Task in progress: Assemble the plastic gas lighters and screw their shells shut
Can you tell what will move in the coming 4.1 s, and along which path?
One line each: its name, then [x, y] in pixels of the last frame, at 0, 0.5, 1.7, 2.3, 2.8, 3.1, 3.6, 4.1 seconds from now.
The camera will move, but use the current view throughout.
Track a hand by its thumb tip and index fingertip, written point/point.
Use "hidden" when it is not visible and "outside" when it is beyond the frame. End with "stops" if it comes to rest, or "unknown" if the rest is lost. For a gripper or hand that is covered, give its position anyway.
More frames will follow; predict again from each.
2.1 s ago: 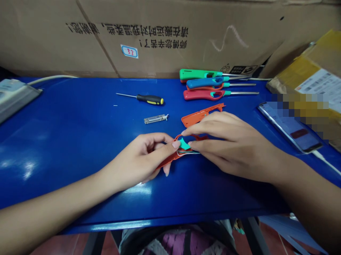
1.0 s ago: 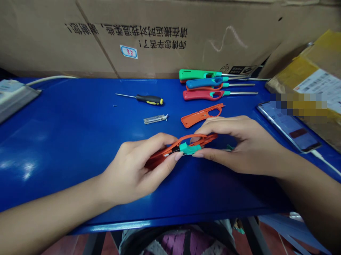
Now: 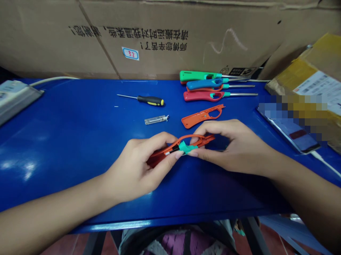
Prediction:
left hand: [179, 157]/[181, 151] [177, 149]/[178, 158] [180, 141]/[174, 156] [180, 151]/[176, 162] [180, 150]/[176, 162] [180, 152]/[178, 161] [181, 151]/[171, 166] [175, 147]/[180, 140]
right hand: [191, 151]/[193, 148] [188, 151]/[188, 146] [202, 142]/[206, 140] [201, 151]/[200, 142] [201, 152]/[200, 154] [204, 155]/[203, 156] [199, 145]/[205, 155] [205, 143]/[203, 143]

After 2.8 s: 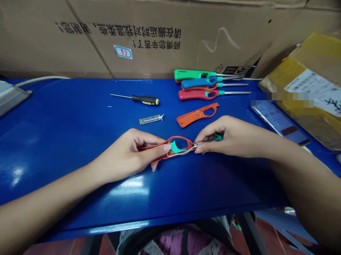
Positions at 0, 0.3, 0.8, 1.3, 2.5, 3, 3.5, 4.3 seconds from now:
left hand: [175, 149]/[170, 162] [175, 151]/[172, 160] [176, 150]/[166, 165] [169, 146]/[175, 139] [170, 149]/[174, 139] [171, 149]/[173, 142] [173, 152]/[180, 149] [175, 153]/[178, 152]
right hand: [195, 150]/[195, 153] [198, 153]/[198, 154] [194, 144]/[200, 154] [199, 141]/[197, 142] [195, 161]/[202, 161] [193, 145]/[190, 146] [193, 146]/[189, 150] [191, 146]/[187, 152]

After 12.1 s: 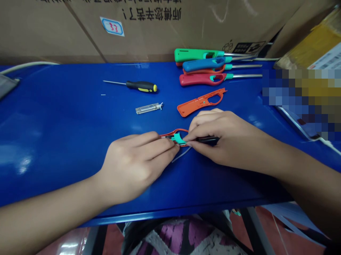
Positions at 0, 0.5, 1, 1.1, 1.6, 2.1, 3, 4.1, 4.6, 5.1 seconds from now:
clear plastic gas tank: [148, 108] [148, 108] [148, 108] [148, 108] [148, 108] [148, 108] [148, 108] [148, 108] [146, 109] [147, 116]
left hand: [175, 155]/[178, 149] [175, 154]/[177, 151] [172, 147]/[181, 141] [170, 152]/[180, 143] [168, 158]/[178, 144] [161, 161]/[181, 152] [164, 157]/[180, 152] [173, 150]/[181, 146] [148, 113]/[146, 106] [148, 118]/[145, 111]
right hand: [193, 141]/[187, 148] [187, 142]/[189, 149] [187, 141]/[186, 149] [188, 141]/[187, 148] [183, 144]/[187, 145] [189, 132]/[194, 140] [190, 147]/[192, 145] [186, 141]/[180, 138] [182, 144]/[182, 146] [184, 144]/[182, 148]

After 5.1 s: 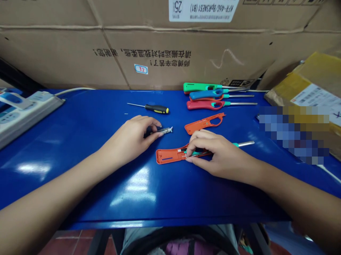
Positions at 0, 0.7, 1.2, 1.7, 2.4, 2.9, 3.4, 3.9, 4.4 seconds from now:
clear plastic gas tank: [160, 132] [172, 143] [172, 155] stops
left hand: [163, 134]/[161, 128] [170, 148]/[174, 144] [169, 160]/[174, 160] [171, 158]/[176, 159] [172, 159]/[177, 161] [174, 160]/[178, 162] stops

